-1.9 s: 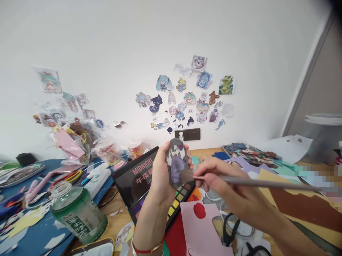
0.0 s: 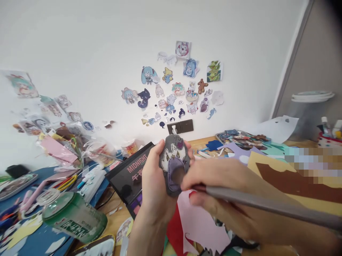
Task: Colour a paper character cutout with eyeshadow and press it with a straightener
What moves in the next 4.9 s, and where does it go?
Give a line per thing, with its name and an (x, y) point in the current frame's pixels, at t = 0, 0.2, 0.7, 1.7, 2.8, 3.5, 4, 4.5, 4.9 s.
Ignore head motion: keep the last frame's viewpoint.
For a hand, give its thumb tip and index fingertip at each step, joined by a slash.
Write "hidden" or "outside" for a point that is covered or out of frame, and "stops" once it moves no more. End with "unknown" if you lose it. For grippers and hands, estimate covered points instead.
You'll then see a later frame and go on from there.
grey and purple character cutout: (175, 164) (175, 164) (145, 160) (152, 157) (171, 162) (169, 160) (170, 160) (172, 157) (163, 153)
long grey makeup brush: (248, 200) (252, 188) (191, 157) (190, 149) (249, 183) (229, 165) (214, 161) (186, 157) (200, 135)
left hand: (165, 141)/(185, 140) (165, 140)/(186, 142) (130, 138)/(152, 139) (138, 137)/(157, 137) (159, 141)/(180, 141) (158, 140)/(179, 141) (160, 138)/(180, 141) (163, 138)/(182, 139) (159, 138)/(173, 141)
right hand: (192, 194)/(189, 193) (196, 190)/(188, 188) (185, 159)/(189, 166) (185, 147)/(187, 154) (197, 178)/(188, 181) (192, 177)/(185, 183) (188, 175)/(190, 190) (188, 172)/(177, 168) (197, 142)/(197, 149)

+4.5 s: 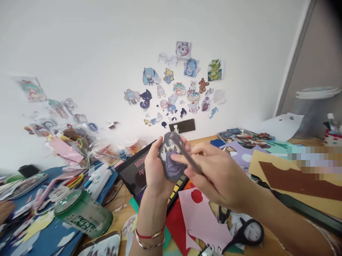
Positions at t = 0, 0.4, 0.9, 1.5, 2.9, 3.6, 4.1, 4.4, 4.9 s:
grey and purple character cutout: (173, 156) (165, 152) (169, 156) (179, 157) (166, 149) (167, 148) (171, 163) (179, 188) (160, 205)
long grey makeup brush: (186, 156) (201, 134) (200, 184) stops
pink mini hair straightener: (214, 161) (214, 161) (214, 161) (214, 161) (214, 127) (210, 148) (214, 151) (218, 152) (216, 156)
yellow paper sheet with brown piece: (298, 181) (298, 181) (298, 181) (306, 183) (287, 170) stops
left hand: (164, 138)/(182, 138) (160, 138)/(174, 141) (167, 143)/(177, 142) (175, 144)/(182, 142) (156, 136)/(166, 134) (187, 137)/(177, 134) (194, 148)/(179, 138) (202, 158)/(187, 150) (192, 162)/(165, 156)
right hand: (188, 169)/(178, 167) (198, 141)/(198, 148) (223, 150)/(222, 146) (257, 176)/(259, 173) (221, 128)/(207, 140) (219, 140)/(203, 166) (232, 157)/(209, 174) (241, 170)/(215, 184) (241, 180)/(206, 182)

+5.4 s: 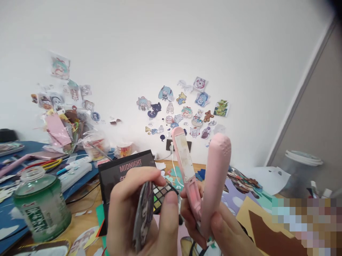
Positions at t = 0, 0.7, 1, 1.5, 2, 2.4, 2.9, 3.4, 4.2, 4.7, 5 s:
grey and purple character cutout: (143, 215) (155, 207) (151, 207) (148, 204) (139, 197) (134, 201) (114, 194) (161, 171) (172, 177) (167, 175) (168, 175)
pink mini hair straightener: (202, 188) (202, 187) (201, 188) (201, 186) (206, 176) (215, 159) (229, 161) (225, 161) (232, 172) (226, 167) (222, 166)
left hand: (168, 186)/(162, 174) (175, 184)/(168, 172) (171, 182)/(166, 169) (170, 183)/(160, 169) (169, 183)/(157, 163) (170, 184)/(160, 165) (155, 177)/(145, 160) (182, 181)/(176, 162) (197, 202)/(191, 174) (192, 187)/(184, 168) (192, 185)/(185, 170)
right hand: (217, 213)/(185, 205) (214, 215)/(180, 198) (216, 217)/(185, 208) (214, 217)/(188, 216) (219, 193)/(194, 200) (221, 159)/(205, 164) (229, 155)/(223, 162) (205, 178)/(206, 177) (203, 201)/(196, 199) (201, 193)/(200, 195) (198, 191)/(200, 188)

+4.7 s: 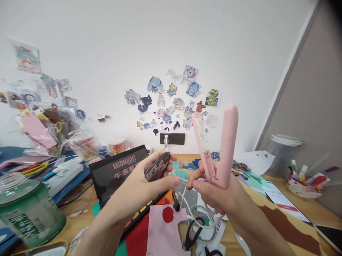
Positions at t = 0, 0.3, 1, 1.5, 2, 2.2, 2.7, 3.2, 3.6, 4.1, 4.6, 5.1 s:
grey and purple character cutout: (158, 167) (159, 167) (161, 169) (161, 168) (162, 169) (163, 169) (161, 169) (170, 172) (167, 166) (156, 167) (142, 162) (148, 166)
pink mini hair straightener: (216, 154) (212, 153) (212, 153) (211, 152) (209, 152) (210, 153) (217, 149) (211, 151) (213, 149) (205, 155) (174, 177) (173, 175)
left hand: (183, 176)/(175, 159) (182, 175)/(177, 160) (187, 182)/(180, 163) (186, 180)/(179, 165) (185, 178)/(179, 165) (182, 179)/(181, 167) (179, 170)/(181, 169) (186, 172)/(186, 167) (183, 164)/(181, 162) (151, 143)/(156, 144) (123, 144)/(121, 142) (136, 144)/(132, 141)
right hand: (192, 181)/(192, 183) (189, 179)/(192, 176) (189, 178)/(196, 166) (190, 178)/(194, 167) (189, 177)/(195, 167) (189, 180)/(194, 166) (198, 165)/(197, 163) (194, 167)/(198, 175) (197, 163)/(195, 169) (208, 150)/(196, 164) (175, 176)/(171, 190) (175, 178)/(165, 181)

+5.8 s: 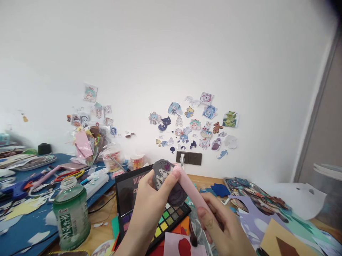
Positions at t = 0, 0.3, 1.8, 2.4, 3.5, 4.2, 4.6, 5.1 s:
grey and purple character cutout: (169, 182) (167, 184) (187, 165) (172, 176) (166, 172) (175, 173) (176, 172) (173, 173)
pink mini hair straightener: (196, 199) (197, 201) (207, 189) (200, 203) (195, 200) (194, 203) stops
left hand: (178, 168)/(176, 173) (176, 172)/(175, 176) (184, 174)/(179, 186) (175, 175)/(176, 179) (153, 162)/(151, 161) (164, 165)/(164, 172) (171, 172)/(166, 187) (172, 171)/(171, 181)
right hand: (196, 203)/(196, 215) (196, 208)/(195, 214) (209, 197)/(210, 217) (202, 212)/(199, 198) (198, 210)/(193, 198) (197, 212)/(193, 216) (198, 218)/(193, 214) (197, 217)/(191, 209)

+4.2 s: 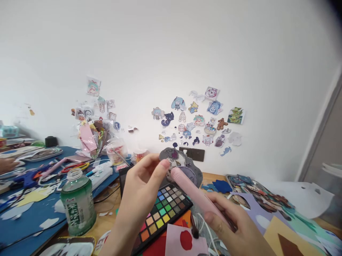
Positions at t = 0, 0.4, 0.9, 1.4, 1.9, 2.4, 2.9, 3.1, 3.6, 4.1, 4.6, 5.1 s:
grey and purple character cutout: (181, 168) (181, 166) (178, 168) (173, 171) (172, 171) (180, 163) (181, 161) (177, 169) (169, 155) (187, 159) (183, 166) (184, 186)
pink mini hair straightener: (199, 198) (200, 198) (199, 198) (196, 204) (194, 205) (203, 202) (205, 198) (200, 202) (204, 193) (204, 189) (205, 197) (212, 213)
left hand: (169, 159)/(169, 166) (176, 166)/(170, 181) (177, 165)/(176, 175) (164, 158)/(164, 166) (161, 157)/(162, 163) (177, 168)/(176, 175) (178, 166)/(175, 175) (165, 162)/(167, 156) (163, 160)/(155, 158) (181, 165)/(172, 166) (183, 170)/(179, 179) (184, 174)/(184, 176)
right hand: (201, 207)/(197, 211) (202, 213)/(196, 208) (202, 212)/(195, 204) (199, 220)/(195, 219) (200, 223)/(199, 228) (204, 213)/(197, 204) (207, 212)/(201, 208) (208, 216)/(204, 218) (208, 205)/(196, 194) (208, 201)/(196, 194) (208, 211)/(204, 209) (220, 222)/(211, 212)

